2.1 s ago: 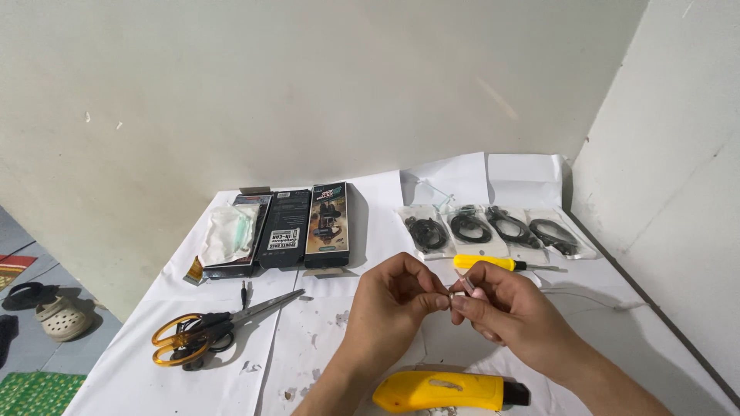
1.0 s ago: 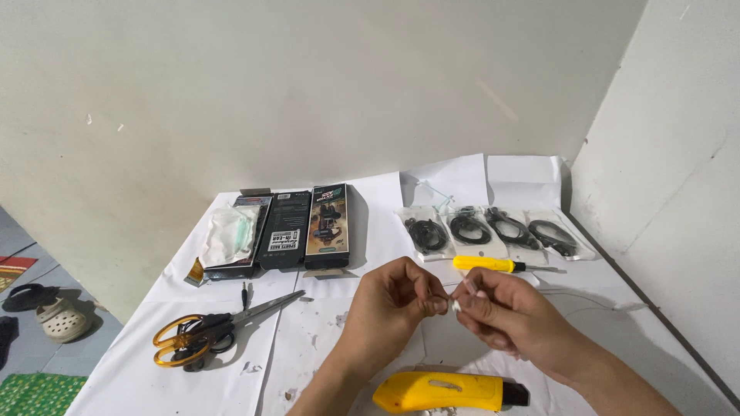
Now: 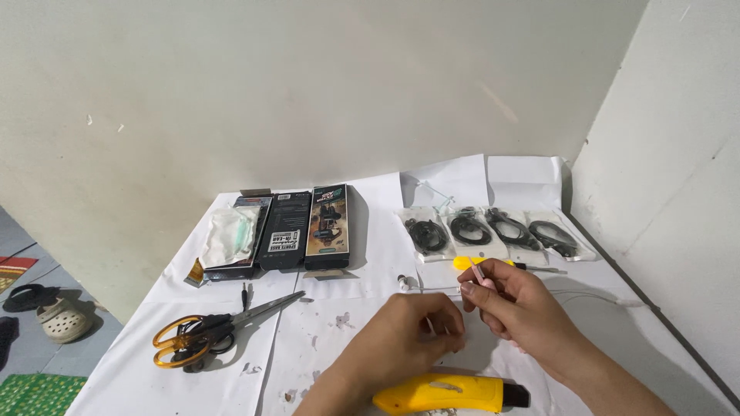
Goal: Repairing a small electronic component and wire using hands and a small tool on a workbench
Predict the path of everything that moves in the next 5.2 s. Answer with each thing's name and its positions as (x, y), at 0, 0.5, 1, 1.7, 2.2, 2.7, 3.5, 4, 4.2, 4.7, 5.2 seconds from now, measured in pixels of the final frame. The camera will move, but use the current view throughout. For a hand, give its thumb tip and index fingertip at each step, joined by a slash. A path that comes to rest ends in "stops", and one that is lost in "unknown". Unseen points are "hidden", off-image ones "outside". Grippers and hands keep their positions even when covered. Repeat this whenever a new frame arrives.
white wired earphones: (460, 289) (452, 300) (449, 299) (440, 295) (438, 292) (435, 291) (438, 298) stops
small pink tool: (481, 276) (480, 290) (467, 290) (475, 286) (532, 273) (570, 285) (457, 306) (456, 300) stops
left hand: (457, 343)/(458, 337) (465, 319)/(446, 301) (457, 308)/(439, 299) (450, 308)/(440, 289) (449, 304)/(448, 286) (448, 305)/(444, 283) (449, 311)/(436, 273) stops
right hand: (469, 285)/(459, 283) (454, 301)/(448, 291) (459, 301)/(446, 302) (460, 295)/(450, 293) (553, 233)/(527, 274) (591, 238)/(581, 249) (451, 308)/(454, 306) stops

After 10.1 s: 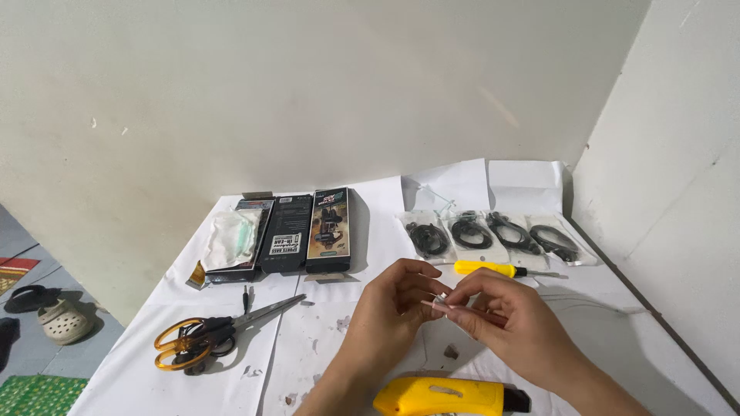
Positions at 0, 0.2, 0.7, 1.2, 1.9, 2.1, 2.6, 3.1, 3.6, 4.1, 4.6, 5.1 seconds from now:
small pink tool: (454, 310) (459, 302) (455, 310) (458, 307) (458, 308) (462, 300) (457, 308) (457, 306) (463, 304) (462, 295) (458, 301) (456, 299)
left hand: (439, 312)/(436, 278) (443, 310)/(437, 279) (454, 311)/(444, 293) (452, 312)/(448, 294) (451, 316)/(443, 287) (453, 317)/(446, 285) (452, 320)/(441, 283) (449, 324)/(441, 286) (446, 320)/(442, 286) (445, 320)/(442, 286) (440, 321)/(437, 274) (444, 320)/(435, 272)

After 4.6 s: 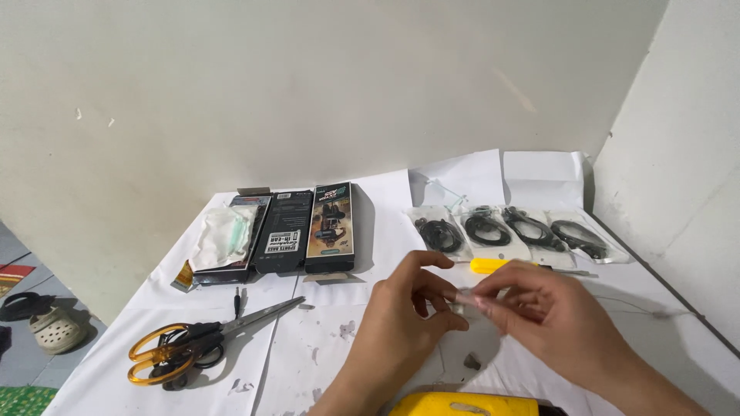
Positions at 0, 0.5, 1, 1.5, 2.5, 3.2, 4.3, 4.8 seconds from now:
white wired earphones: (457, 307) (457, 304) (454, 304) (456, 301) (454, 303) (460, 308) (454, 291) (455, 294)
small pink tool: (479, 303) (476, 300) (481, 304) (481, 296) (480, 312) (489, 311) (480, 287) (491, 290)
left hand: (459, 325)/(454, 271) (463, 324)/(452, 269) (462, 322)/(449, 266) (456, 320)/(451, 268) (459, 319)/(449, 265) (466, 324)/(456, 269) (466, 305)/(459, 267) (459, 307)/(449, 262)
right hand: (481, 309)/(473, 302) (477, 309)/(471, 303) (478, 308)/(473, 303) (491, 302)/(484, 293) (482, 314)/(474, 303) (481, 311)/(476, 305) (480, 296)/(475, 290) (482, 293)/(481, 288)

